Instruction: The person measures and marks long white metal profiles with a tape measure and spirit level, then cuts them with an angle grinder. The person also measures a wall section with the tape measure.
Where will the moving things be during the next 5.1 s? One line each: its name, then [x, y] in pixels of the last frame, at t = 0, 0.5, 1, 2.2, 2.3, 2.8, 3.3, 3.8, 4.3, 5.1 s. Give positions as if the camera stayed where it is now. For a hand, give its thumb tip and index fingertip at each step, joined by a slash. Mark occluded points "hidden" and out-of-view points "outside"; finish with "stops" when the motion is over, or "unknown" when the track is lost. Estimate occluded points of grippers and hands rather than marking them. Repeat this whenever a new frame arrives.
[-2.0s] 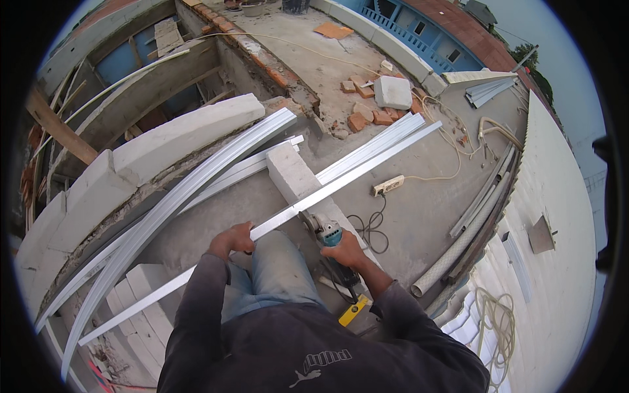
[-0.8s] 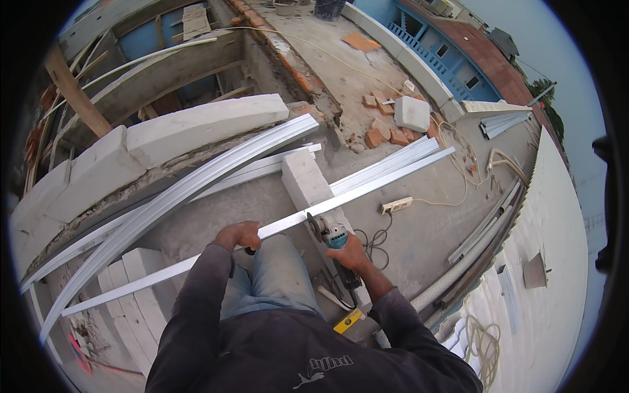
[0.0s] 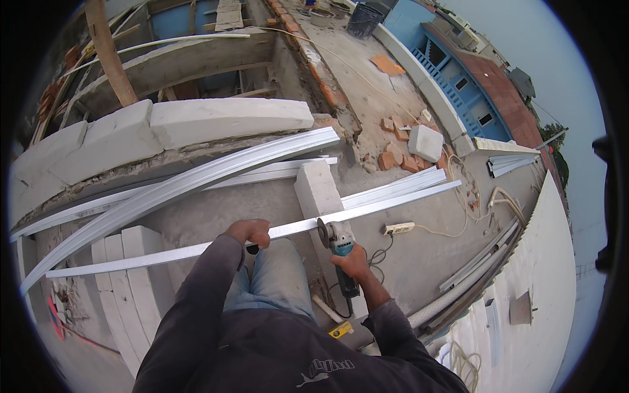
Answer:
teal angle grinder: [342, 253] [343, 251] [344, 248] [344, 261] [344, 259] [343, 255] [343, 253] [344, 247] [342, 241] [342, 236]
left hand: [259, 247]/[265, 237] [262, 246]/[266, 236] [263, 246]/[267, 237] [272, 251]/[270, 230] [272, 251]/[270, 230] [273, 251]/[271, 229] [273, 250]/[272, 231] [273, 251]/[272, 232] [274, 251]/[272, 231] [281, 253]/[272, 228]
right hand: [332, 259]/[340, 250] [335, 256]/[340, 249] [336, 255]/[340, 248] [335, 267]/[341, 261] [334, 267]/[341, 260] [333, 261]/[339, 254] [335, 260]/[340, 255] [335, 255]/[340, 250] [333, 250]/[339, 246] [334, 245]/[337, 242]

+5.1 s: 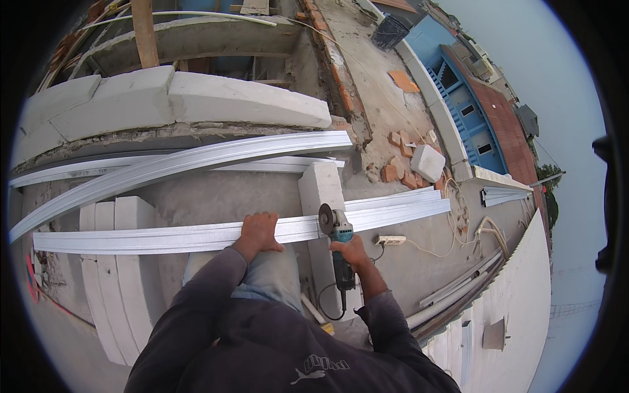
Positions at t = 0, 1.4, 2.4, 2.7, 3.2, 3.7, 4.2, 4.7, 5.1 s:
teal angle grinder: [341, 240] [342, 271] [343, 267] [344, 268] [345, 264] [346, 264] [356, 276] [355, 272] [377, 281]
long white metal profile: [271, 232] [279, 240] [278, 242] [276, 242] [273, 244] [267, 245] [194, 263] [190, 264] [185, 248]
left hand: [278, 247]/[273, 220] [280, 253]/[277, 236] [281, 253]/[279, 238] [281, 253]/[282, 236] [281, 252]/[283, 237] [283, 248]/[281, 241] [285, 256]/[284, 255] [285, 258]/[284, 256] [285, 250]/[281, 238]
right hand: [332, 247]/[335, 245] [332, 276]/[338, 268] [333, 272]/[340, 265] [333, 274]/[339, 268] [335, 270]/[340, 264] [336, 270]/[341, 265] [345, 281]/[349, 275] [345, 281]/[350, 274] [372, 283]/[373, 276]

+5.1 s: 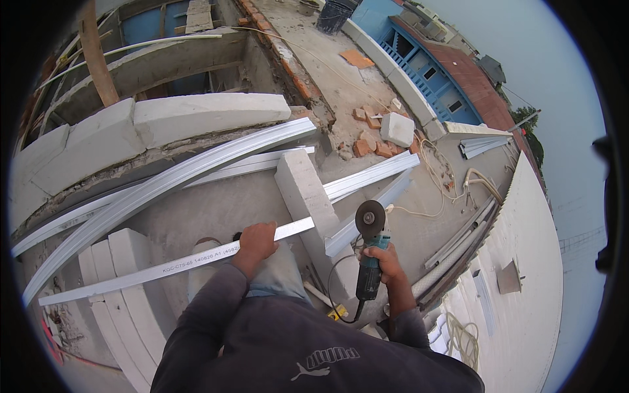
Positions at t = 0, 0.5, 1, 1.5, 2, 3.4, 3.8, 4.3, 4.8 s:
teal angle grinder: [371, 250] [396, 305] [388, 304] [383, 314] [371, 305] [366, 308] stops
long white metal profile: [182, 264] [159, 251] [197, 206] stops
short white metal profile: [371, 211] [371, 211] [371, 211] [371, 211] [371, 211] [371, 211] [364, 205] [377, 161] [370, 162]
left hand: [276, 242]/[270, 232] [240, 214]/[238, 201] [322, 298]/[317, 281] [339, 338]/[330, 334] [337, 333]/[335, 321] [183, 298]/[177, 292] [183, 294]/[177, 293] [182, 297]/[175, 289] [174, 288]/[172, 274]
right hand: [367, 252]/[366, 246] [405, 300]/[397, 297] [408, 295]/[398, 292] [394, 308]/[387, 303] [373, 302]/[366, 299] [361, 290]/[366, 291] [343, 229]/[341, 233] [350, 171]/[348, 184] [291, 347]/[293, 350]

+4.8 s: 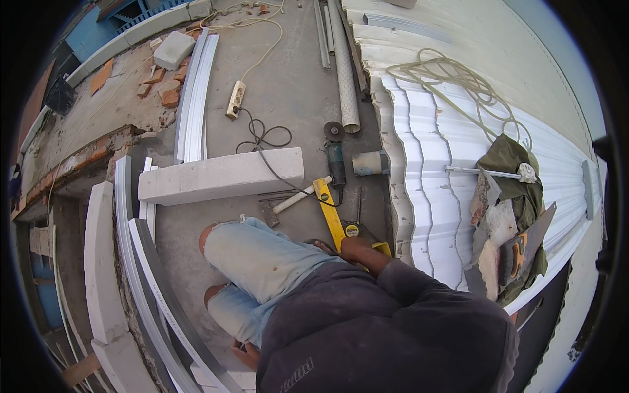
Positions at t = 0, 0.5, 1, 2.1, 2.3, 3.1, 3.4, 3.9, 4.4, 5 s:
yellow tape measure: [352, 231] [353, 231] [351, 232] [349, 214] [196, 112] [146, 19] [142, 9] [92, 40] [53, 81] hidden
left hand: [245, 343]/[234, 338] [251, 342]/[244, 345] [245, 376]/[244, 370] outside [158, 368]/[156, 362] [75, 175]/[84, 183] [50, 106]/[53, 124] [45, 103]/[47, 111] [27, 146]/[30, 150] [33, 160]/[36, 161]
right hand: [339, 253]/[346, 250] [346, 232]/[357, 218] [348, 233]/[359, 231] [337, 221]/[333, 238] [179, 125]/[209, 143] [153, 37]/[158, 39] [130, 18]/[136, 20] [86, 46]/[90, 47] [51, 77]/[54, 77] unknown

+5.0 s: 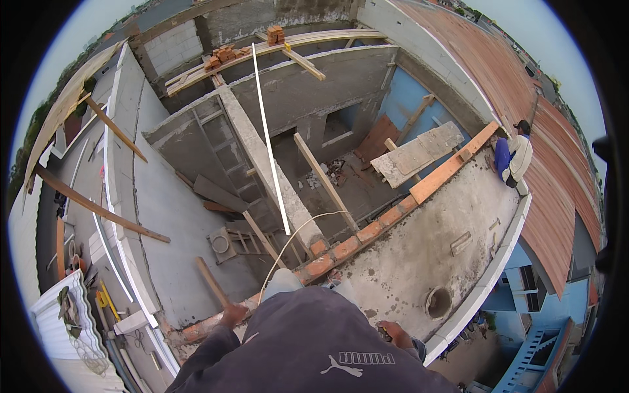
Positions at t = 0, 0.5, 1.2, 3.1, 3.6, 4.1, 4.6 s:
yellow tape measure: [384, 333] [404, 288] [372, 183] [265, 63] [279, 61] [307, 24] [304, 7]
left hand: [246, 312]/[245, 311] [262, 303]/[260, 301] [240, 200]/[238, 204] [187, 70]/[187, 72] [223, 39]/[223, 41] [254, 26]/[253, 28] [281, 18]/[281, 19]
right hand: [379, 324]/[378, 325] [397, 283]/[397, 284] [366, 183]/[371, 188] [260, 61]/[264, 66] [276, 58]/[279, 63] [303, 21]/[307, 26] [301, 6]/[306, 9]

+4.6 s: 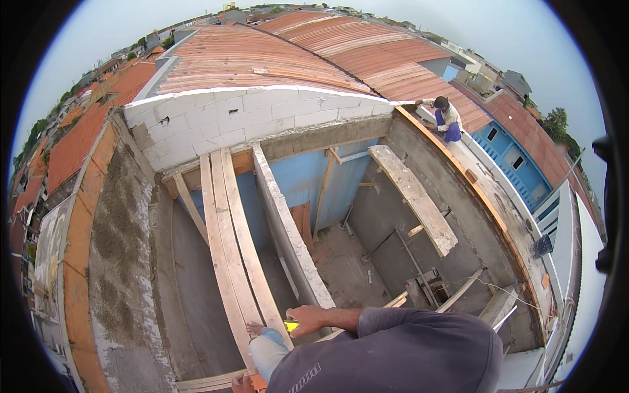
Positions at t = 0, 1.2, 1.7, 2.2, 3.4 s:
yellow tape measure: [291, 324] [214, 123] [212, 19] [154, 39] [110, 88]
left hand: [251, 378]/[245, 376] [161, 162]/[157, 168] [144, 218]/[144, 218] [170, 159]/[170, 166] [238, 137]/[240, 138]
right hand: [294, 336]/[292, 319] [211, 128]/[216, 122] [212, 21]/[209, 18] [154, 40]/[154, 37] [112, 89]/[109, 89]

